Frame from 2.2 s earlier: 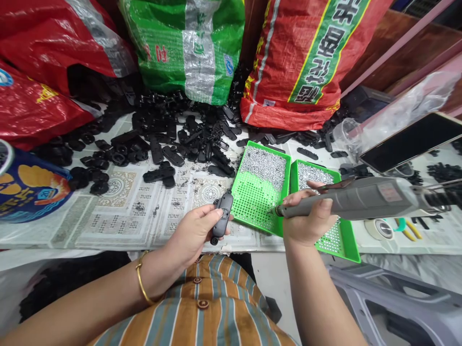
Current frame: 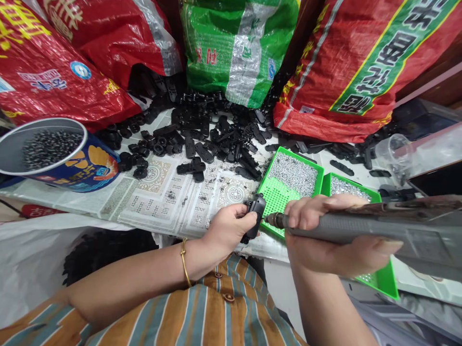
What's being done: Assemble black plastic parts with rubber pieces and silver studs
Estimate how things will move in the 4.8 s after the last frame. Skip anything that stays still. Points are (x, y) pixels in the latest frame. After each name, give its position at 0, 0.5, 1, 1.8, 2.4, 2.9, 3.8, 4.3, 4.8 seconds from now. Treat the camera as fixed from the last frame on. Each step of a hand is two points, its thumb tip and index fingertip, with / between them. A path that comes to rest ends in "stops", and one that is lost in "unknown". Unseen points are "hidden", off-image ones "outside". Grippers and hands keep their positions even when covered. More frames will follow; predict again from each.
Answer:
grey electric screwdriver: (375, 231) (381, 238) (456, 251) (430, 242) (431, 253) (414, 242) outside outside outside
black plastic assembly with flat cover: (253, 217) (254, 217) (256, 223) (257, 235) (258, 235) (256, 234) (292, 242) (268, 233) (289, 234)
left hand: (258, 213)/(257, 222) (258, 215)/(257, 223) (262, 220)/(262, 222) (268, 225)/(264, 217) (267, 225)/(262, 217) (266, 226)/(261, 217) (283, 248)/(297, 249) (282, 230)/(278, 223) (293, 244)/(295, 238)
right hand: (400, 235)/(336, 210) (354, 244)/(314, 222) outside/(430, 204) (402, 238)/(361, 212) unknown

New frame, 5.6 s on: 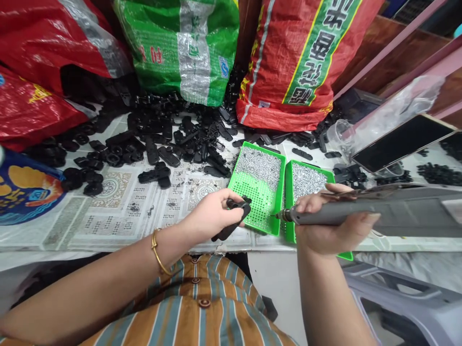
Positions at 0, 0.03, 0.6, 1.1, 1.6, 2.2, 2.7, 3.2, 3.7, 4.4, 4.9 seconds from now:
grey electric screwdriver: (379, 211) (378, 211) (355, 206) (354, 214) (332, 199) (316, 215) (318, 174) (327, 176) (370, 206) (345, 198) (341, 208)
black plastic assembly with flat cover: (232, 218) (232, 218) (229, 225) (231, 223) (232, 223) (233, 223) (232, 208) (252, 194) (235, 194) (231, 200) (231, 203)
left hand: (245, 212)/(244, 206) (245, 211)/(241, 205) (239, 213)/(235, 206) (237, 213)/(236, 206) (240, 215)/(236, 205) (241, 216)/(238, 206) (242, 201)/(242, 191) (239, 211)/(239, 211) (226, 206)/(224, 212) (223, 208)/(220, 214) (225, 212)/(224, 215)
right hand: (383, 211)/(331, 188) (373, 210)/(327, 189) (338, 205)/(311, 190) (445, 227)/(345, 187) (375, 201)/(308, 177) (334, 230)/(282, 205) (267, 190)/(274, 191) (269, 182)/(279, 176) (350, 203)/(319, 186) (327, 198)/(303, 186) (420, 216)/(324, 180)

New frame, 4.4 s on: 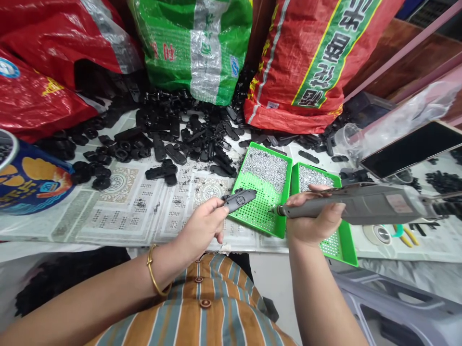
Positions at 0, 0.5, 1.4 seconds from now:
grey electric screwdriver: (357, 204) (360, 214) (320, 202)
right hand: (338, 203)/(312, 189) (446, 227)/(341, 185) (331, 201)/(278, 193)

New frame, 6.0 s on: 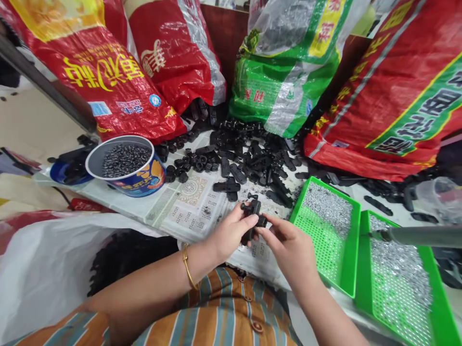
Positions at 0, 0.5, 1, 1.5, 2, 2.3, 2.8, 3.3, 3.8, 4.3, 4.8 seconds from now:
grey electric screwdriver: (426, 235) (426, 235) outside outside outside outside hidden outside outside outside outside
black plastic assembly with flat cover: (252, 218) (259, 231) (296, 250) (326, 260) (323, 259) (326, 259) (324, 258) (326, 258) (321, 257) stops
left hand: (259, 216)/(259, 214) (272, 225)/(269, 227) (308, 245)/(301, 243) (341, 259)/(330, 263) (338, 258)/(323, 258) (339, 257)/(325, 259) (339, 255)/(324, 258) (343, 257)/(331, 261) (338, 254)/(326, 258) stops
right hand: (259, 228)/(262, 217) (262, 233)/(266, 222) (453, 238)/outside outside outside outside unknown

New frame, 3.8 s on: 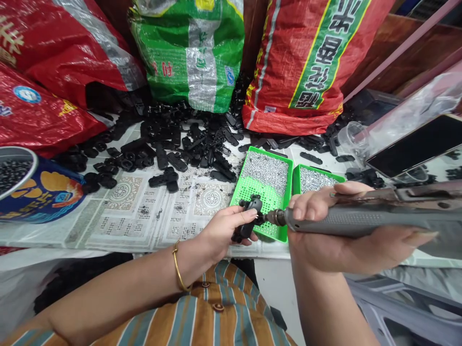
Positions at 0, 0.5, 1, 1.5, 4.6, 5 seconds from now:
grey electric screwdriver: (375, 218) (377, 219) (373, 219) (366, 230) (337, 176) (337, 176)
left hand: (258, 211)/(254, 217) (258, 212)/(254, 217) (258, 212)/(252, 218) (258, 213)/(252, 219) (206, 149)/(208, 147) (171, 199)/(179, 192)
right hand: (443, 227)/(340, 190) (426, 222)/(341, 192) (417, 224)/(342, 193) (378, 231)/(317, 215) (249, 199)/(253, 178) (188, 214)/(194, 198)

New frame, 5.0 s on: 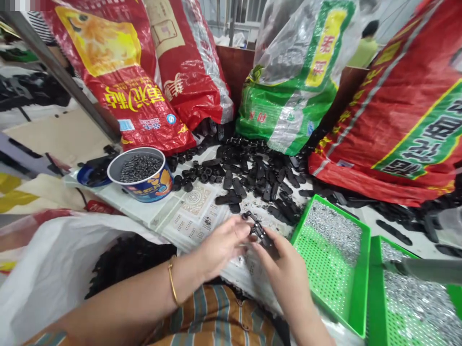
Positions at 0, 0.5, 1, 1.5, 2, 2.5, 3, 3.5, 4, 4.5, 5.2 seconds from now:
narrow black plastic chassis: (258, 232) (226, 240) (222, 237) (232, 235) (237, 238) (234, 230) (230, 231) (229, 233) (232, 237) (234, 242) (234, 246)
small thin metal pin: hidden hidden hidden (250, 219) (250, 227) (247, 230) (258, 214) (251, 220) (241, 230) (243, 229) (244, 230)
left hand: (251, 227)/(252, 220) (226, 223)/(226, 222) (223, 223)/(224, 222) (237, 222)/(236, 218) (245, 230)/(242, 221) (243, 227)/(239, 219) (238, 220)/(236, 218) (235, 226)/(234, 218) (238, 231)/(236, 224) (238, 233)/(240, 229) (242, 233)/(243, 233)
right hand: (254, 245)/(258, 230) (266, 209)/(266, 210) (263, 207)/(261, 209) (255, 221)/(253, 209) (251, 232)/(252, 218) (251, 229)/(253, 236) (262, 215)/(261, 215) (251, 216)/(252, 218) (241, 227)/(244, 234) (243, 228)/(249, 237) (244, 232)/(251, 236)

